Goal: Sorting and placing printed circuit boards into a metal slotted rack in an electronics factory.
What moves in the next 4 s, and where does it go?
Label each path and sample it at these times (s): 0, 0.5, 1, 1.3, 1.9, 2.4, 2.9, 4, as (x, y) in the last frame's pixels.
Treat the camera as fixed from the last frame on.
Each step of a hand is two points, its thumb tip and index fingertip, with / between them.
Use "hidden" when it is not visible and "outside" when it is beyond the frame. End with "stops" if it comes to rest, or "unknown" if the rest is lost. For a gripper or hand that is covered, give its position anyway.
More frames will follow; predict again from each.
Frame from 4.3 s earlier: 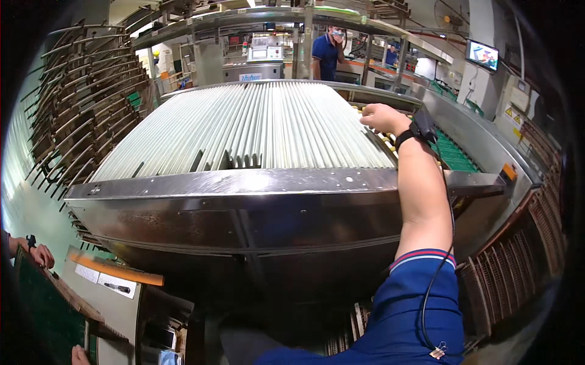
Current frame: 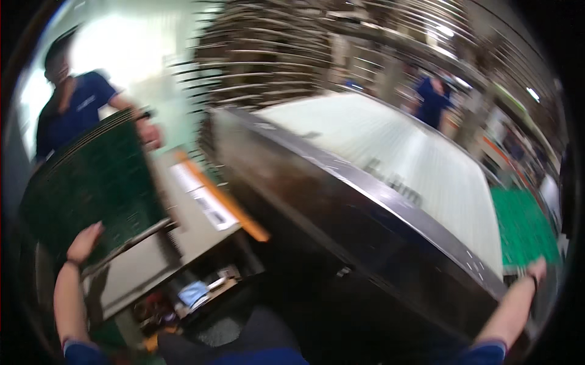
green printed circuit board panel: (524, 228) (456, 201) (68, 132) (66, 147) (81, 164) (89, 180) stops
left hand: (98, 227)/(103, 229) (86, 195)/(84, 186) (16, 204)/(15, 195) (27, 216)/(28, 213) (33, 223)/(32, 222) (101, 248)/(101, 234) (125, 215)/(129, 214) (126, 217)/(128, 216)

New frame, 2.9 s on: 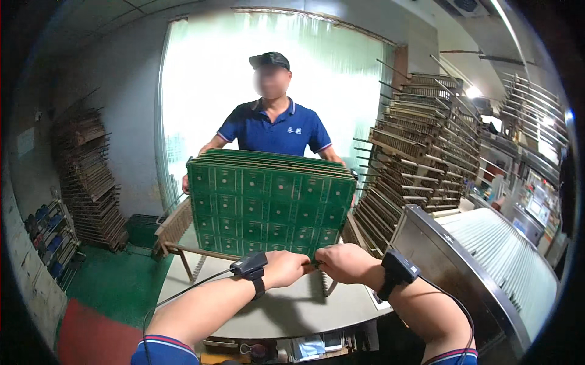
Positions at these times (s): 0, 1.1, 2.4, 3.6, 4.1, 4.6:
left hand: (311, 266)/(307, 265) (307, 267)/(301, 265) outside outside stops
right hand: (322, 265)/(325, 262) (313, 264)/(314, 261) (464, 238)/(466, 237) (440, 243)/(447, 229) stops

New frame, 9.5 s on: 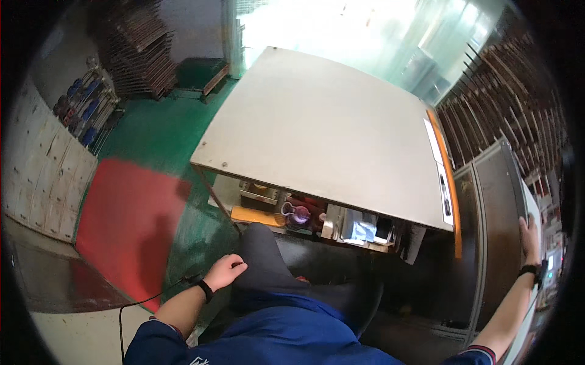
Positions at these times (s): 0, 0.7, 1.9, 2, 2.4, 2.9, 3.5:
left hand: (245, 266)/(242, 264) (251, 266)/(242, 267) (299, 227)/(296, 217) (313, 202)/(310, 191) (300, 145)/(298, 131) stops

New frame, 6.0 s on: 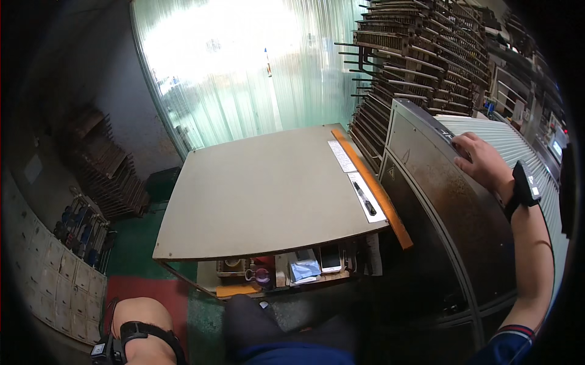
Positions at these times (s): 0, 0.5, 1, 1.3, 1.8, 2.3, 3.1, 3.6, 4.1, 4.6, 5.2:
right hand: (457, 161)/(455, 143) (458, 161)/(455, 143) (457, 159)/(455, 141) (456, 158)/(454, 139) (458, 157)/(456, 139) (453, 178)/(440, 168) (347, 261)/(349, 254) (348, 262)/(351, 257) (355, 270)/(352, 259) (351, 275)/(349, 263) (340, 239)/(342, 232)

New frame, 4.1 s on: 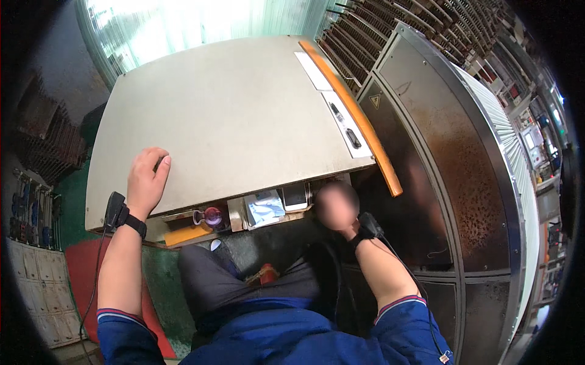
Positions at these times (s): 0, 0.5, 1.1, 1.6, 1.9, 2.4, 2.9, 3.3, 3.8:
right hand: (323, 207)/(319, 195) (317, 212)/(315, 198) (305, 170)/(306, 161) (310, 178)/(310, 172) (316, 190)/(319, 186) (314, 215)/(321, 199) (322, 197)/(327, 192) (319, 192)/(328, 173) (312, 189)/(320, 176)

